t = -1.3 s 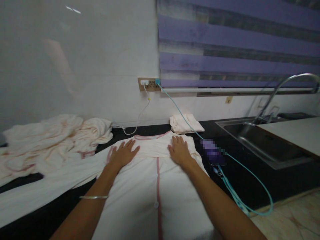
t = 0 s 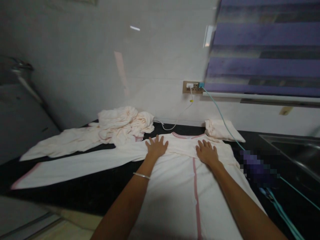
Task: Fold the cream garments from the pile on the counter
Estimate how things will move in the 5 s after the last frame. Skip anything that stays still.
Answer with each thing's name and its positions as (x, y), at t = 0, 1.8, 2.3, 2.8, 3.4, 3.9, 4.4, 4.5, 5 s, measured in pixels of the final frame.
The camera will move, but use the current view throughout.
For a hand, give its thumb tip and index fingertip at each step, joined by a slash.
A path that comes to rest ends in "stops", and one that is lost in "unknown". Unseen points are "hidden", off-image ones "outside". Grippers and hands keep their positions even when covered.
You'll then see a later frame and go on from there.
cream long-sleeved top with pink trim: (190, 183) (191, 181) (193, 180) (195, 179) (199, 173) (189, 172) (189, 176) stops
left hand: (167, 142)/(162, 136) (160, 122)/(159, 127) unknown
right hand: (197, 147)/(199, 141) (196, 146)/(198, 141) (198, 143)/(202, 136) (230, 131)/(224, 131) (210, 132)/(211, 124) (202, 144)/(206, 141) (206, 144)/(211, 140) stops

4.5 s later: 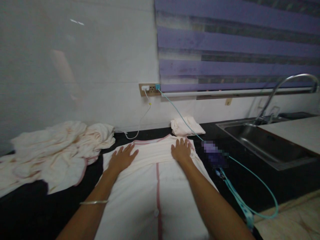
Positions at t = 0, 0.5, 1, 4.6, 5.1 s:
cream long-sleeved top with pink trim: (158, 185) (158, 185) (158, 185) (158, 185) (154, 192)

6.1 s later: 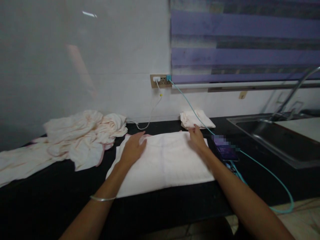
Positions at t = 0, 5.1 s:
cream long-sleeved top with pink trim: (162, 162) (172, 168)
left hand: (145, 139)/(144, 133) (179, 142)/(180, 135)

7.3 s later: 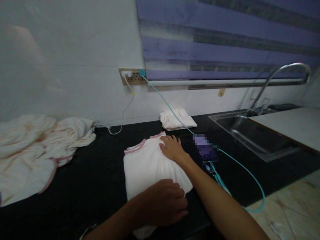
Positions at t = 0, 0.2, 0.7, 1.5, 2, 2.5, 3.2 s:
cream long-sleeved top with pink trim: (153, 170) (150, 172) (149, 173) (154, 184) (153, 175) (145, 157) (146, 155)
left hand: (185, 216)/(178, 211) (194, 231)/(183, 220) (189, 215)/(182, 217) (147, 154)/(138, 163) (142, 154)/(145, 149) (139, 153)/(138, 151) (139, 151)/(136, 150)
right hand: (161, 144)/(161, 139) (158, 146)/(157, 141) (156, 146)/(155, 142) (156, 148)/(162, 154) (144, 156)/(146, 163) (134, 162)/(146, 169) (127, 197)/(137, 160)

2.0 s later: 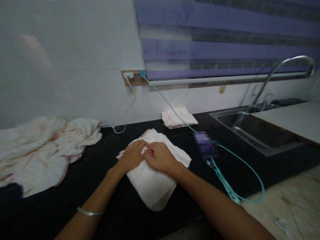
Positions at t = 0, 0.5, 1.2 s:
cream long-sleeved top with pink trim: (156, 170) (148, 154) (149, 151)
left hand: (145, 151)/(148, 147) (142, 150)/(141, 148) (142, 148)/(140, 148)
right hand: (147, 153)/(149, 159) (138, 157)/(149, 164) (132, 190)/(140, 157)

